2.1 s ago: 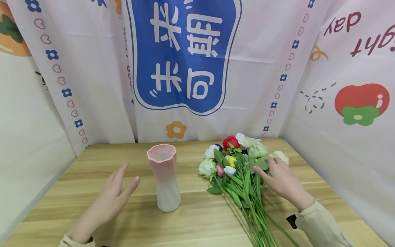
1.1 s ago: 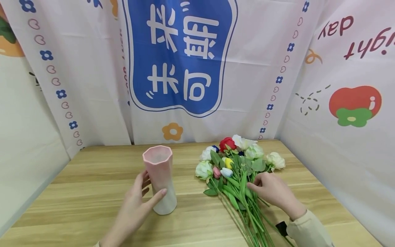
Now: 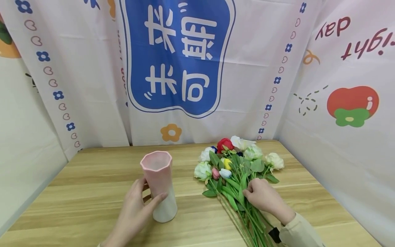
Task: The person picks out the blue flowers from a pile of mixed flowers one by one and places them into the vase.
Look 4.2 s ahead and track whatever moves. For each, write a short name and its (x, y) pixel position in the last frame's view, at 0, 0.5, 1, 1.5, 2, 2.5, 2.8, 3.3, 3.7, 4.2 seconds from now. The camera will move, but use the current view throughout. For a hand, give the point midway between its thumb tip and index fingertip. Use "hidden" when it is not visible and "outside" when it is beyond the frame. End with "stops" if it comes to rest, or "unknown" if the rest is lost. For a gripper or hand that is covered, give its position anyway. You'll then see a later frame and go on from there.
red rose: (234, 159) (236, 156) (229, 153) (206, 166) (188, 181) (181, 193) (180, 195) stops
right hand: (243, 195) (242, 190) (233, 191) (214, 202) (200, 217) (191, 229) (185, 237) (184, 234) (188, 229) (195, 218)

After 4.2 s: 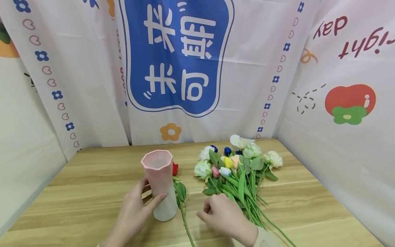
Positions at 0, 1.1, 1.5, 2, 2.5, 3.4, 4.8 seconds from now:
white iris: (241, 143) (241, 143) (241, 143) (239, 143) (240, 141) (232, 132) (219, 137)
right hand: (196, 215) (248, 181) (248, 182) (249, 183) (249, 183) (243, 172) (231, 175)

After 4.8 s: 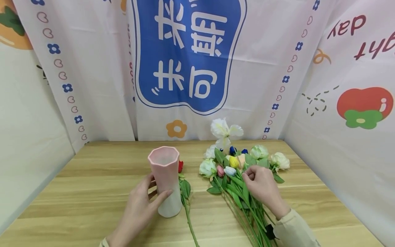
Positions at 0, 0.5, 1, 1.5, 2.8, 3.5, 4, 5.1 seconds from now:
white iris: (226, 137) (221, 138) (207, 141) (186, 155) (184, 170) stops
pale green rose: (215, 183) (215, 183) (215, 183) (215, 183) (215, 183) (215, 183) (216, 183) (182, 174)
right hand: (238, 175) (233, 179) (222, 185) (206, 199) (186, 231) (229, 195) (227, 201) (189, 199)

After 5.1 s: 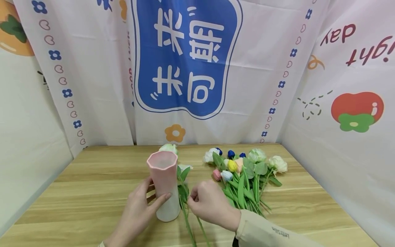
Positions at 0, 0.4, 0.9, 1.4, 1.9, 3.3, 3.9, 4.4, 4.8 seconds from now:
pale green rose: (181, 177) (182, 188) stops
right hand: (188, 201) (185, 209) (185, 210) (196, 194) (232, 173) (257, 208) (253, 210) (252, 210) (254, 208)

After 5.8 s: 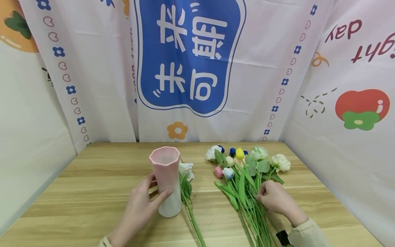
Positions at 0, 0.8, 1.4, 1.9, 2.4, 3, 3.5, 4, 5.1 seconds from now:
yellow tulip: (250, 180) (253, 172) (238, 172) (208, 185) (190, 193) (188, 193) (193, 195) (197, 196) (196, 197)
right hand: (252, 198) (249, 187) (234, 185) (205, 196) (189, 206) (189, 204) (194, 208) (196, 205) (232, 187)

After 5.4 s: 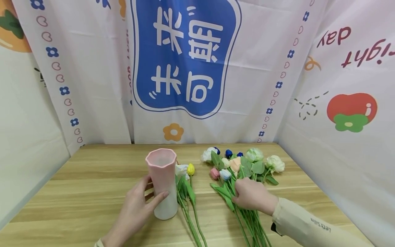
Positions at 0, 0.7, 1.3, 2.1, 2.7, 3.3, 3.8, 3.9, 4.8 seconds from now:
cream white tulip: (225, 163) (226, 163) (234, 169) (227, 164) (211, 173) (196, 180) (190, 188) stops
right hand: (233, 197) (248, 198) (248, 190) (230, 187) (214, 192) (200, 196) (195, 204) (193, 206) (192, 208)

